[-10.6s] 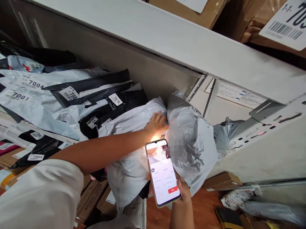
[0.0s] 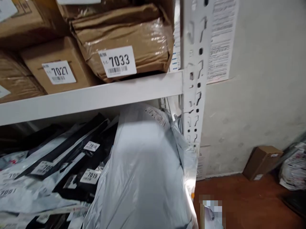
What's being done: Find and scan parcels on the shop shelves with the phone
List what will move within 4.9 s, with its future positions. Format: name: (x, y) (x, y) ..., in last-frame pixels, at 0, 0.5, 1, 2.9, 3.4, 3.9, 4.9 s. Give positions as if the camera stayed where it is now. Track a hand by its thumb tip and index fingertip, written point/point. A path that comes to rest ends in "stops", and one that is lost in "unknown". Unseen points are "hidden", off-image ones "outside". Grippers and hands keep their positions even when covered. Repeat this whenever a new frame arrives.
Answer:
large pale grey mailer bag: hidden (132, 181) (144, 171) outside stops

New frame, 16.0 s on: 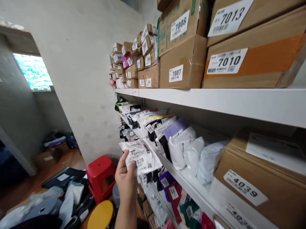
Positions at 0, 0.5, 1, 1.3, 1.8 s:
small white parcel labelled 7020: (140, 157) outside hidden hidden hidden
left hand: (133, 159)/(126, 151) outside unknown

